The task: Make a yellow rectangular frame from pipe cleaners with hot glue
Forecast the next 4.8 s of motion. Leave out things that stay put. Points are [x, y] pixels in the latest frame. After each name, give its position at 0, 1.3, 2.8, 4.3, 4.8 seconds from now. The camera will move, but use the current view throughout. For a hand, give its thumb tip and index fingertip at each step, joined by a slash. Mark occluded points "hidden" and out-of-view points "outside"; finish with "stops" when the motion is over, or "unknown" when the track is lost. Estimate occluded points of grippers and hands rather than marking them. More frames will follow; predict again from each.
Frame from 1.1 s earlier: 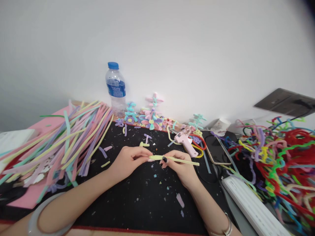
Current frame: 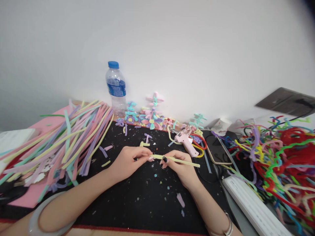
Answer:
long folded yellow pipe cleaner: [174, 160] [164, 155] [159, 156] [163, 163] [161, 164]
T-shaped yellow pipe cleaner piece: [143, 146] [143, 146] [143, 146] [141, 155] [146, 156]
left hand: [151, 157]/[152, 158] [154, 155]/[154, 148] [156, 158]/[156, 151] [145, 151]/[146, 141] [151, 152]/[152, 147]
right hand: [165, 159]/[164, 160] [168, 155]/[162, 156] [164, 156]/[162, 162] [170, 160]/[172, 164] [167, 160]/[166, 161]

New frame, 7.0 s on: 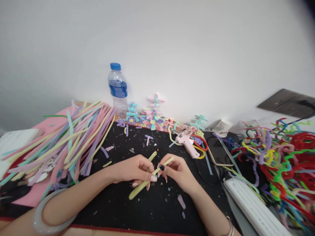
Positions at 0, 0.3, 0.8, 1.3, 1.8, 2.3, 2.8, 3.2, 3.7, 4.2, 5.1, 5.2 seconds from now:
long folded yellow pipe cleaner: [148, 180] [147, 174] [150, 169] [148, 169] [148, 172] [152, 174] [148, 180] [147, 182] [150, 183] [154, 185] [152, 175] [151, 174]
left hand: [158, 179]/[152, 185] [157, 168]/[152, 172] [157, 161]/[155, 164] [154, 160]/[152, 162] [156, 162]/[154, 165] [157, 162]/[153, 166] [156, 168]/[152, 170] [156, 170]/[153, 173] [156, 166]/[154, 173] [156, 169]/[157, 173] [157, 164]/[155, 167] [157, 164]/[156, 167]
right hand: [161, 167]/[160, 168] [162, 163]/[162, 166] [164, 161]/[160, 162] [161, 164]/[156, 165] [162, 165]/[161, 169] [164, 159]/[164, 166] [160, 173]/[162, 164] [158, 174]/[159, 177] [160, 169]/[161, 175] [161, 166]/[161, 175] [163, 162]/[167, 172] [163, 162]/[166, 172]

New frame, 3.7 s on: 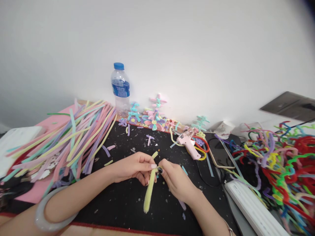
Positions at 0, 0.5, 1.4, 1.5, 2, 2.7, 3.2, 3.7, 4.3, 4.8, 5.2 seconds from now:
long folded yellow pipe cleaner: [151, 183] [155, 185] [153, 176] [152, 174] [154, 174] [155, 170] [158, 179] [154, 180] [157, 175] [159, 178] [156, 173]
left hand: [157, 166]/[155, 174] [157, 169]/[158, 173] [158, 164]/[157, 168] [158, 164]/[157, 167] [159, 164]/[160, 166] [157, 159]/[156, 158] [160, 173]/[160, 169] [158, 172]/[156, 164] [157, 167]/[157, 165] [155, 167]/[154, 170] [158, 166]/[158, 162]
right hand: [161, 170]/[162, 176] [162, 167]/[163, 175] [165, 162]/[168, 172] [164, 162]/[167, 172] [166, 159]/[167, 173] [164, 163]/[163, 171] [163, 162]/[165, 170] [163, 166]/[167, 166] [163, 167]/[165, 169] [160, 171]/[162, 172] [160, 165]/[164, 168]

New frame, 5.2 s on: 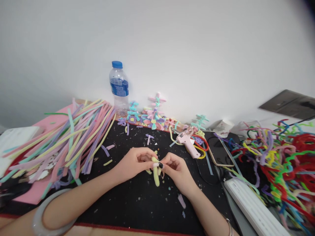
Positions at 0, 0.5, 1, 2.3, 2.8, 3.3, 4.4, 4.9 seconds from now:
long folded yellow pipe cleaner: [156, 172] [154, 173] [156, 172] [153, 175] [157, 170] [158, 171] [160, 166] [146, 152]
left hand: [158, 165]/[157, 161] [158, 163]/[157, 159] [158, 163]/[155, 162] [159, 163]/[159, 164] [156, 160]/[157, 160] [157, 162]/[156, 162] [159, 160]/[157, 161] [149, 146]/[153, 141]
right hand: [160, 164]/[163, 167] [165, 156]/[168, 162] [165, 157]/[168, 162] [163, 165]/[158, 165] [160, 166]/[160, 160] [163, 163]/[164, 162] [171, 155]/[169, 152] [190, 148]/[191, 138]

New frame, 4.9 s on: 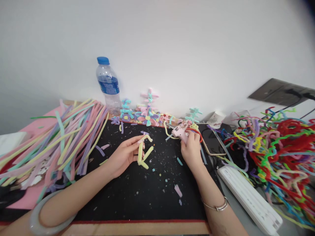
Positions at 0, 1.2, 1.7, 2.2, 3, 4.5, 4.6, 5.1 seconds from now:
pink hot glue gun: [182, 134] [170, 147] stops
right hand: [184, 141]/[185, 131] [165, 154]/[165, 154] [164, 154]/[165, 156] [166, 153]/[164, 152] [167, 151]/[164, 144] [167, 151]/[163, 144] [167, 151]/[163, 144] [166, 152]/[164, 146]

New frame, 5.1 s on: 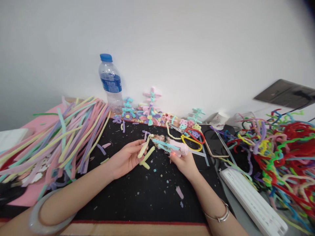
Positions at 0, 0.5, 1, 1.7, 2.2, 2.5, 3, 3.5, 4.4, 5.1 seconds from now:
long folded yellow pipe cleaner: [144, 147] [144, 146] [144, 146] [140, 140] [150, 161] [149, 167] [146, 165] [147, 168] [150, 172] [150, 175]
pink hot glue gun: [173, 147] [172, 148] [171, 148] [183, 141] [183, 133] stops
left hand: [145, 146]/[147, 141] [145, 146]/[147, 141] [144, 145]/[146, 140] [138, 141]/[139, 137] [151, 150]/[148, 147] [154, 155]/[152, 153] [153, 154]/[153, 150] [154, 157]/[153, 152] [155, 158]/[154, 154] [155, 160]/[155, 157]
right hand: [168, 153]/[166, 147] [167, 153]/[168, 156] [166, 154]/[168, 158] [175, 146]/[174, 147] [185, 139]/[189, 130] [163, 167]/[161, 156] [165, 163]/[157, 153] [159, 164]/[155, 158] [162, 162]/[157, 159] [162, 162]/[158, 158]

